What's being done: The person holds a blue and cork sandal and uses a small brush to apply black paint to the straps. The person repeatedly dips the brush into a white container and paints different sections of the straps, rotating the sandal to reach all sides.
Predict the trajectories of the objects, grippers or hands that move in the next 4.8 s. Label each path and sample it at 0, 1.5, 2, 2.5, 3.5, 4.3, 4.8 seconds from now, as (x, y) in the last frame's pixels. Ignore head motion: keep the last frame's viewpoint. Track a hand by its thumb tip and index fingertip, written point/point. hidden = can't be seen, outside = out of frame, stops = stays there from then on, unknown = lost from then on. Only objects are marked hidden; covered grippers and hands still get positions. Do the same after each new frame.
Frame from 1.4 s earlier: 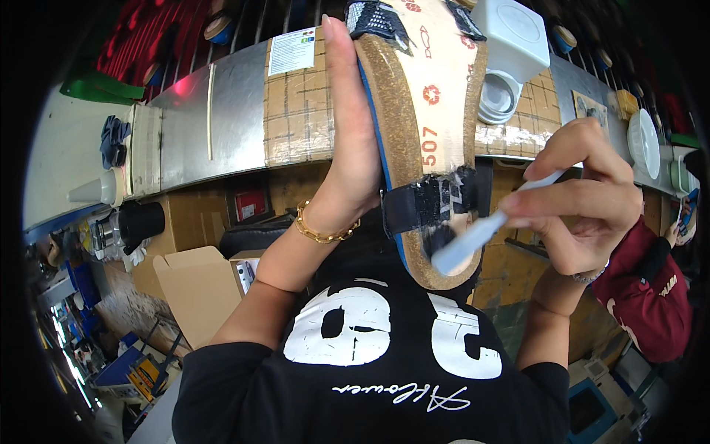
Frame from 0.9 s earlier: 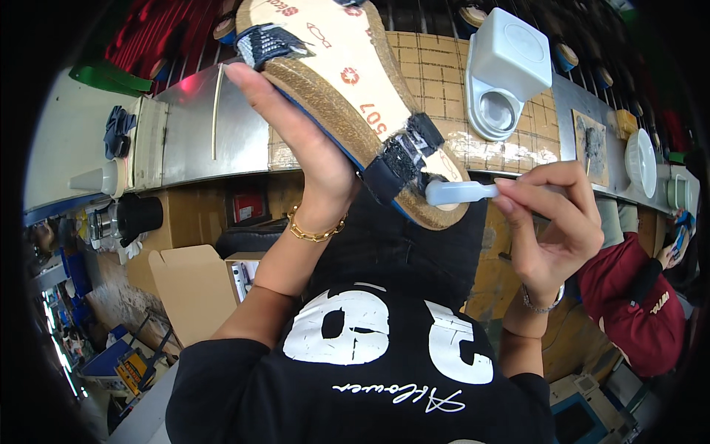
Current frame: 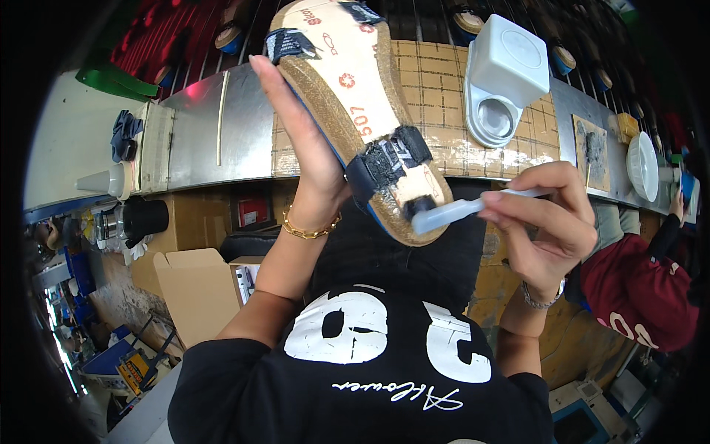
small pale blue brush: (466, 209) (445, 235) (431, 234) (461, 87) (510, 154) (547, 149) (512, 127)
blue and cork sandal: (355, 117) (400, 149) (385, 136) (395, 129) (336, 10) stops
blue and cork sandal: (468, 22) (468, 22) (468, 22) (468, 22) (468, 22) outside (353, 77)
left hand: (248, 71)/(324, 26) (345, 46)/(428, 66) (316, 42)/(411, 55) (334, 52)/(414, 65) outside/(421, 2) outside (345, 113)/(351, 14)
right hand: (479, 230)/(488, 209) (458, 233)/(464, 214) (457, 230)/(455, 217) (489, 108)/(488, 94) (518, 163)/(517, 153) (548, 165)/(549, 150) (529, 143)/(530, 132)

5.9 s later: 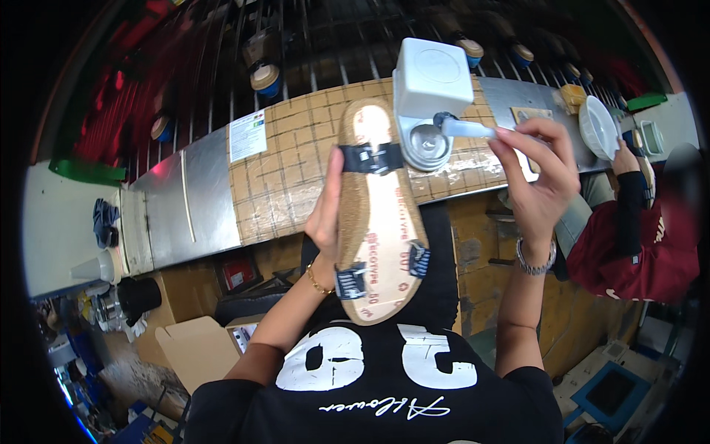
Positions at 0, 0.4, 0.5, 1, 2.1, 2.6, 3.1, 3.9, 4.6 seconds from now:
small pale blue brush: (475, 130) (435, 155) (442, 145) (460, 156) (448, 194) (452, 153) (460, 212) (432, 274) (401, 152)
blue and cork sandal: (377, 211) (400, 203) (402, 207) (409, 216) (392, 199) (398, 200) (392, 200) (384, 205) (357, 181)
left hand: (382, 194)/(331, 150) (388, 189)/(349, 146) (383, 193)/(354, 149) (381, 191)/(367, 157) (366, 180)/(338, 139) (373, 182)/(340, 135) (373, 180)/(327, 133) (359, 166)/(308, 118) (354, 158)/(277, 110)
right hand: (490, 144)/(495, 128) (463, 166)/(465, 146) (469, 153)/(473, 132) (485, 161)/(487, 139) (476, 185)/(476, 161) (485, 179)/(494, 155) (481, 208)/(482, 187) (460, 265)/(456, 255) (435, 158)/(428, 142)

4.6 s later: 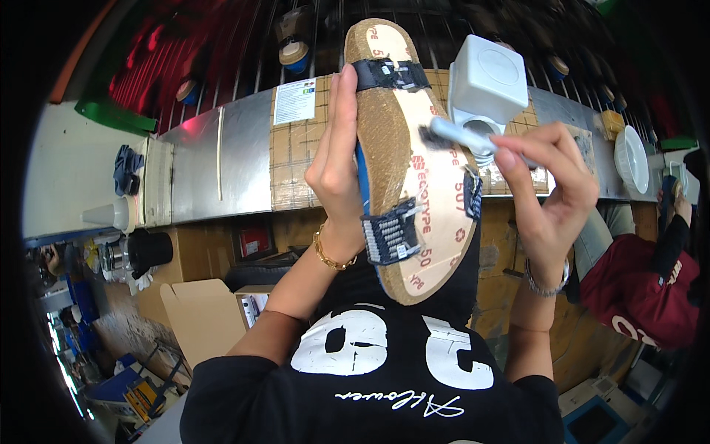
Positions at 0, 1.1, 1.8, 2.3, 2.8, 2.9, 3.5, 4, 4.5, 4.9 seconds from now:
small pale blue brush: (468, 139) (477, 262) (443, 235) (426, 274) (446, 288) (452, 238) (458, 271) (495, 141) (500, 148) (486, 176)
blue and cork sandal: (410, 161) (425, 172) (406, 150) (397, 169) (389, 185) (386, 183) (374, 191) (368, 162) (372, 173) (439, 189)
left hand: (414, 137)/(346, 74) (401, 133)/(364, 70) (386, 122)/(334, 65) (395, 142)/(370, 81) (403, 150)/(380, 88) (402, 152)/(380, 90) (402, 158)/(376, 100) (251, 128)/(359, 84) (301, 118)/(382, 110) (363, 120)/(455, 130)
right hand: (498, 150)/(496, 134) (500, 252)/(500, 232) (466, 254)/(466, 242) (460, 266)/(451, 254) (476, 253)/(472, 243) (477, 242)/(477, 228) (482, 258)/(484, 244) (514, 154)/(515, 147) (515, 152)/(508, 157) (509, 179)/(519, 158)

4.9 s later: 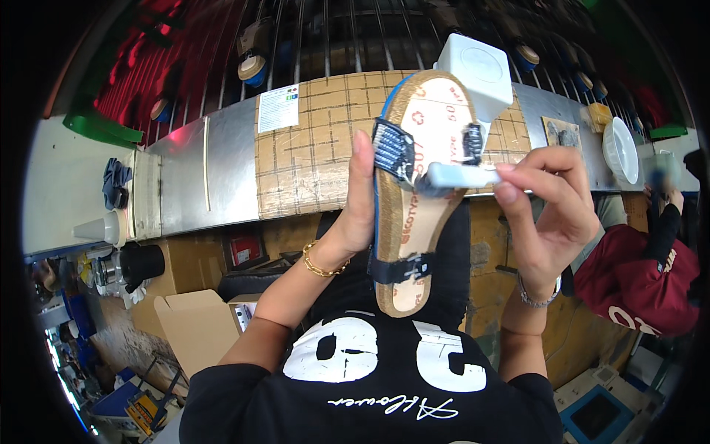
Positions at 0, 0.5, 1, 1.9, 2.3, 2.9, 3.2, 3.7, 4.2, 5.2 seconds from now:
small pale blue brush: (472, 176) (472, 150) (486, 163) (464, 146) (456, 150) (468, 143) (465, 158) (451, 200) (449, 233) (452, 253)
blue and cork sandal: (424, 191) (433, 188) (438, 188) (419, 186) (415, 180) (422, 191) (422, 198) (412, 197) (405, 192) hidden
left hand: (344, 125)/(439, 131) (358, 155)/(447, 143) (367, 168)/(451, 168) (315, 110)/(429, 107) (326, 117)/(434, 116) (342, 116)/(441, 115) (338, 112)/(446, 120) (304, 104)/(438, 106) (285, 110)/(411, 93) unknown
right hand: (495, 178)/(504, 157) (513, 164)/(521, 145) (513, 169)/(528, 150) (489, 161)/(494, 141) (486, 174)/(497, 154) (497, 153)/(504, 129) (493, 158)/(494, 135) (480, 198)/(476, 176) (481, 229)/(473, 202) (485, 254)/(477, 225)

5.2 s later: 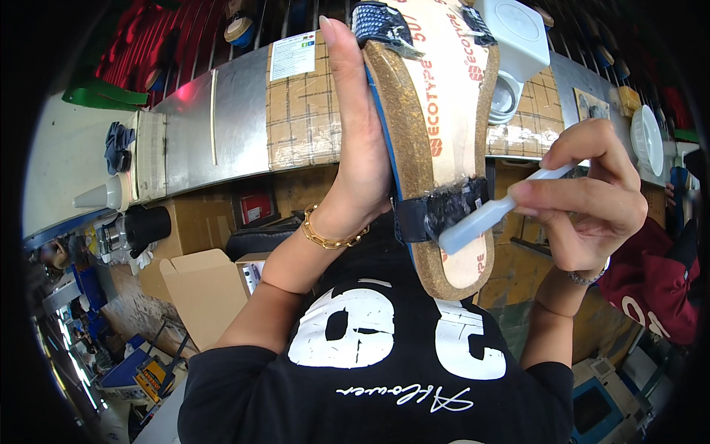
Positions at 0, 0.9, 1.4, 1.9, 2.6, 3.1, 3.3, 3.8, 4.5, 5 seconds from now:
small pale blue brush: (490, 214) (468, 151) (469, 199) (461, 221) (460, 256) (468, 238) (460, 220) (478, 236) (463, 51) (517, 125)
blue and cork sandal: hidden (344, 79) (344, 90) (348, 76) (402, 130) (422, 139) (421, 135) (409, 121) (441, 89) outside
right hand: (525, 219)/(522, 185) (500, 165)/(506, 144) (498, 220)/(501, 188) (491, 208)/(490, 193) (486, 230)/(480, 220) (486, 221)/(485, 199) (481, 217)/(482, 195) (490, 216)/(490, 196) (503, 77)/(505, 60) (528, 133)/(531, 120)

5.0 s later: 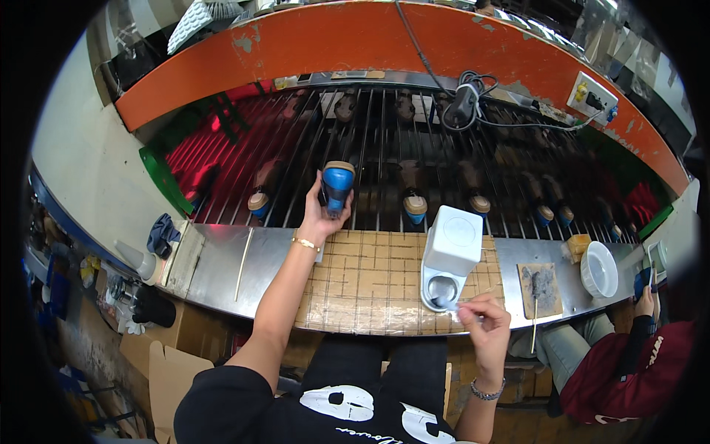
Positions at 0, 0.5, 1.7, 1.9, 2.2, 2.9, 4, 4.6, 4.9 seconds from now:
small pale blue brush: (449, 310) (444, 308) (457, 290) (450, 289) (449, 292) (469, 274) (464, 297) (466, 314) (463, 326)
blue and cork sandal: (336, 189) (316, 207) stops
blue and cork sandal: (414, 198) (414, 198) (322, 275) (329, 280) (327, 273) (388, 318) (416, 324) stops
left hand: (315, 172)/(345, 185) (353, 178)/(364, 187) (269, 282)/(341, 232) (336, 312)/(355, 248) (316, 296)/(312, 219) (390, 312)/(364, 268) (402, 315)/(400, 275) (407, 324)/(402, 282) (408, 327)/(401, 283)
right hand: (458, 313)/(460, 304) (448, 315)/(446, 308) (470, 300)/(472, 290) (465, 299)/(467, 291) (465, 298)/(467, 292) (482, 288)/(485, 275) (482, 299)/(482, 284) (483, 314)/(481, 297) (478, 329)/(479, 309)

